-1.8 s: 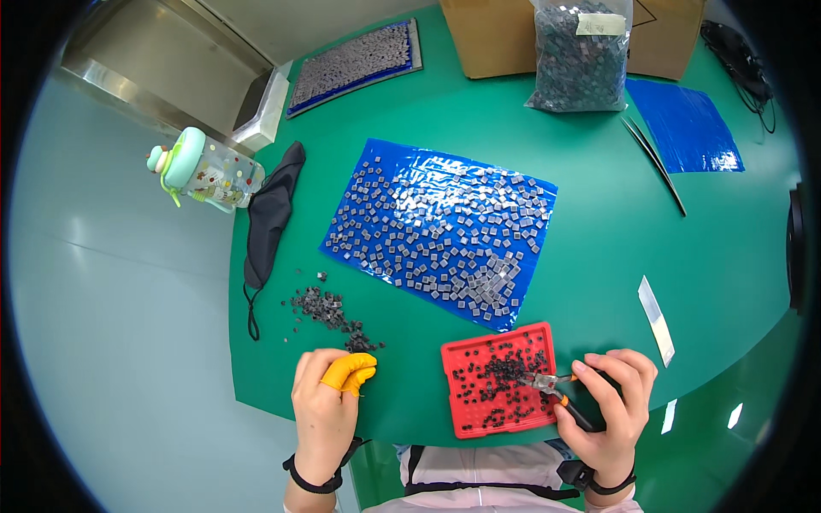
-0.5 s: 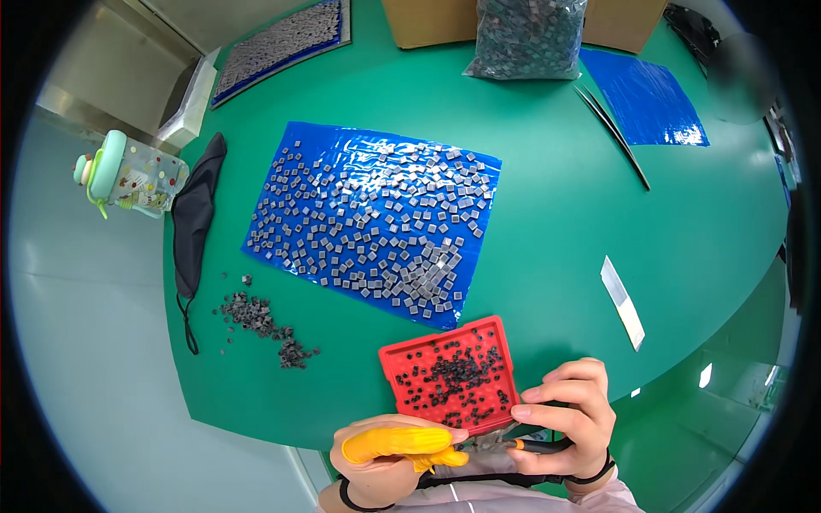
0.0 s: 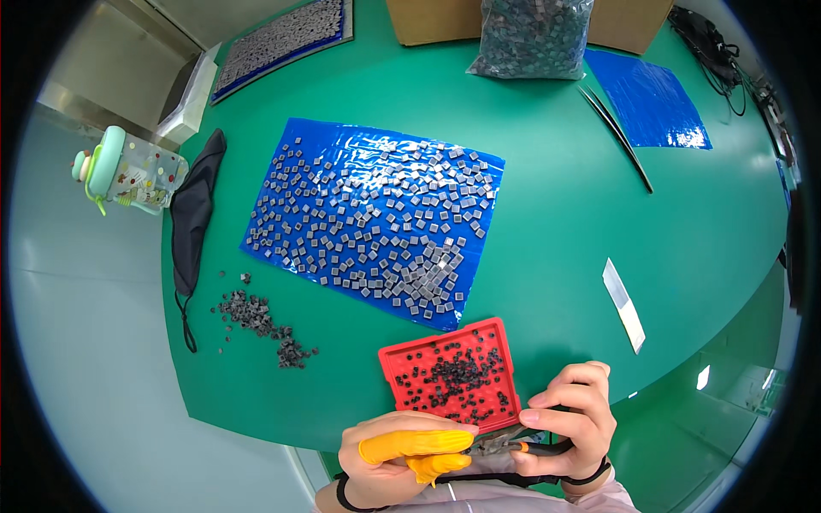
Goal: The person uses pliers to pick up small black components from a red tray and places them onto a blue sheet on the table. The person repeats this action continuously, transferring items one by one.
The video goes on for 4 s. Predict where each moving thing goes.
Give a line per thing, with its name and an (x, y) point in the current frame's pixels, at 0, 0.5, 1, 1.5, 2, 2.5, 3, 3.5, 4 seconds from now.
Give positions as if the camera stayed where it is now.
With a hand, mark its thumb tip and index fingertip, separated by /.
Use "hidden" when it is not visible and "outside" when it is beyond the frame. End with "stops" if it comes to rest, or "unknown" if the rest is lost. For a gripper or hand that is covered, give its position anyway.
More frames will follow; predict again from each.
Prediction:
pliers with black and orange handles: (514, 441) (510, 441) (509, 445) (516, 442) (512, 443) (516, 436) (522, 440) (504, 400) (502, 405)
small dark square component: (468, 450) (462, 447) (463, 453) (472, 452) (464, 451) (467, 449) (469, 447) (414, 446) hidden
left hand: (469, 456)/(462, 430) (452, 441)/(444, 434) (452, 442)/(456, 437) (454, 448)/(461, 435) (460, 453)/(456, 430) (465, 451)/(457, 429) (464, 450)/(458, 427) (408, 430)/(404, 424) (287, 360)/(288, 336)
right hand: (502, 452)/(523, 419) (500, 451)/(516, 421) (498, 453)/(519, 424) (503, 452)/(525, 419) (502, 450)/(519, 422) (507, 442)/(529, 411) (506, 449)/(533, 413) (511, 419)/(524, 378) (509, 423)/(523, 382)

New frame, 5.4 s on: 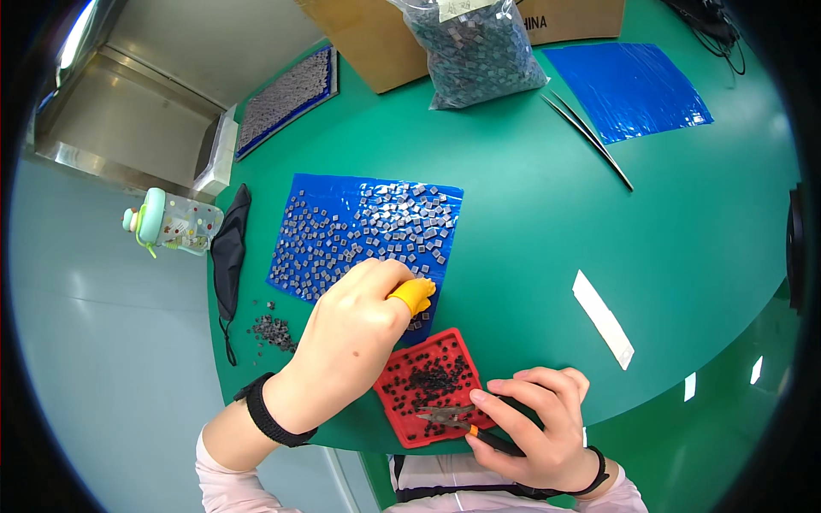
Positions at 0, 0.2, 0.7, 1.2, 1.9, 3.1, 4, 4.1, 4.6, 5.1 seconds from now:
pliers with black and orange handles: hidden (464, 420) (470, 419) (476, 413) (476, 411) (473, 412) (483, 436) (483, 436) (487, 443) (486, 454)
small dark square component: hidden hidden hidden hidden hidden (347, 420) (436, 432) (434, 431) (444, 443) (440, 460)
left hand: (409, 312)/(422, 288) (408, 311)/(423, 287) (294, 379)/(303, 355) (330, 385)/(329, 363) (346, 398)/(345, 384) (342, 425)/(332, 414) (426, 435)/(413, 399) (423, 435)/(410, 398) (437, 444)/(429, 419) (438, 458)/(433, 439)

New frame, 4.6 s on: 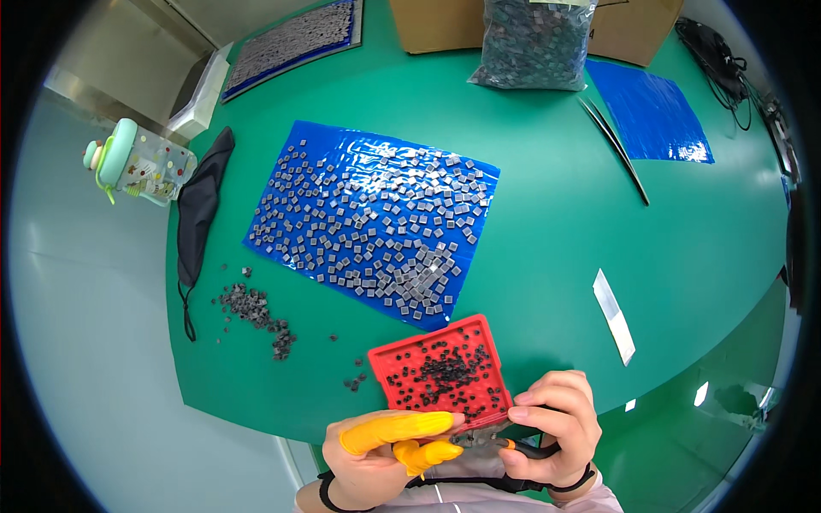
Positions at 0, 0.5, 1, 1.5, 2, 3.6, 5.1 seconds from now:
pliers with black and orange handles: (502, 437) (501, 448) (506, 444) (506, 444) (505, 446) (489, 405) (488, 416)
small dark square component: (457, 439) (452, 457) (460, 451) (463, 453) (463, 451) hidden hidden
left hand: (447, 441)/(441, 414) (450, 455)/(442, 435) (451, 456)/(437, 430) (453, 450)/(450, 432) (454, 456)/(449, 433) (362, 402)/(354, 379) (334, 265)/(344, 242)
right hand: (489, 449)/(514, 413) (488, 460)/(509, 425) (490, 457)/(516, 419) (493, 459)/(517, 419) (492, 460)/(517, 418) (500, 425)/(513, 390) (492, 435)/(508, 398)

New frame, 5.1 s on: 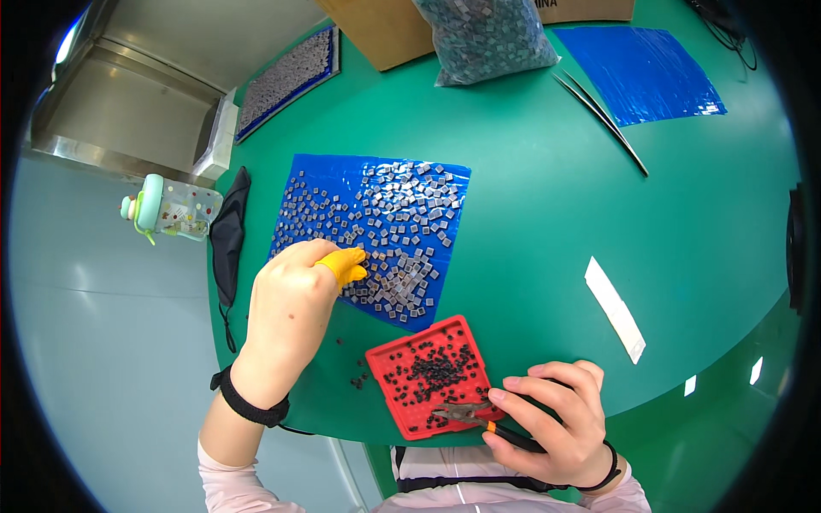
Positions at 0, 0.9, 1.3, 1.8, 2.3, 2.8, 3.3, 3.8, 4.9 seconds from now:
pliers with black and orange handles: (481, 416) (481, 414) (481, 426) (492, 445) (495, 446) (496, 443) (504, 447) stops
small dark square component: hidden hidden hidden (441, 446) (445, 449) (444, 447) (459, 454) stops
left hand: (335, 279)/(341, 258) (347, 393)/(344, 376) (398, 443)/(389, 430) (430, 439)/(423, 426) (427, 438)/(425, 430) (417, 443)/(417, 430) (453, 454)/(452, 435) (442, 452)/(451, 443) (441, 459)/(421, 428)
right hand: (490, 435)/(497, 398) (494, 433)/(498, 397) (490, 442)/(495, 407) (489, 455)/(499, 418) (488, 457)/(505, 420) (489, 456)/(506, 417) (489, 462)/(515, 423) (488, 463)/(512, 430) (488, 465)/(516, 424)

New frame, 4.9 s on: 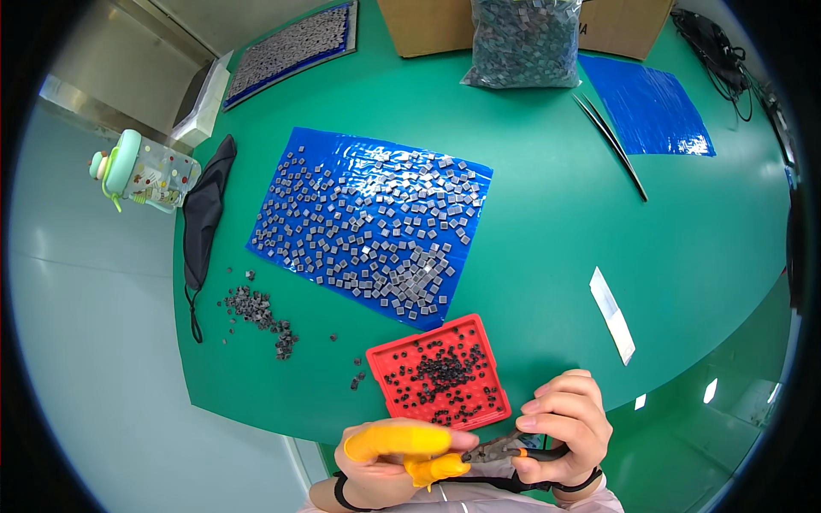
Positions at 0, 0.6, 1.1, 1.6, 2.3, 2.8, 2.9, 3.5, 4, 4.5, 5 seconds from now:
pliers with black and orange handles: (512, 448) (512, 449) (513, 448) (513, 448) (495, 411) (488, 404) (485, 406) (480, 412) stops
small dark square component: (467, 457) (466, 460) (469, 456) (465, 457) (416, 432) hidden hidden hidden hidden hidden hidden
left hand: (451, 460)/(429, 430) (465, 458)/(460, 437) (463, 460)/(458, 444) (459, 452)/(454, 434) (403, 435)/(405, 407) (353, 315)/(367, 288) (380, 276)/(393, 243) (377, 262)/(406, 229) (375, 268)/(401, 231) (335, 393)/(329, 371) (333, 388)/(326, 382)

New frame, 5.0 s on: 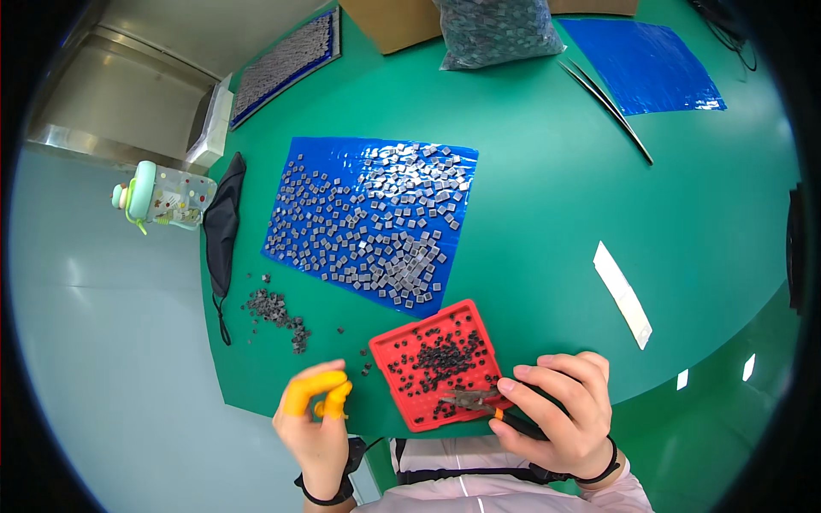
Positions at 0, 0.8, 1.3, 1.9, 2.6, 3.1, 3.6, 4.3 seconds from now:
pliers with black and orange handles: (489, 403) (500, 436) (502, 437) (504, 439) (510, 439) (507, 443) (514, 442) (499, 402)
small dark square component: hidden (444, 440) (447, 440) (449, 445) (460, 445) (460, 451) (466, 452) (414, 438)
left hand: (345, 380)/(337, 374) (406, 430)/(407, 406) (423, 418)/(403, 409) (415, 430)/(417, 422) (459, 437)/(456, 424) (453, 447)/(454, 432) (446, 449)/(449, 440) (415, 427)/(408, 414)
right hand: (497, 420)/(507, 389) (495, 448)/(508, 413) (491, 453)/(509, 408) (494, 456)/(508, 411) (496, 452)/(520, 414) (493, 459)/(518, 422) (495, 459)/(523, 416) (504, 421)/(518, 385)

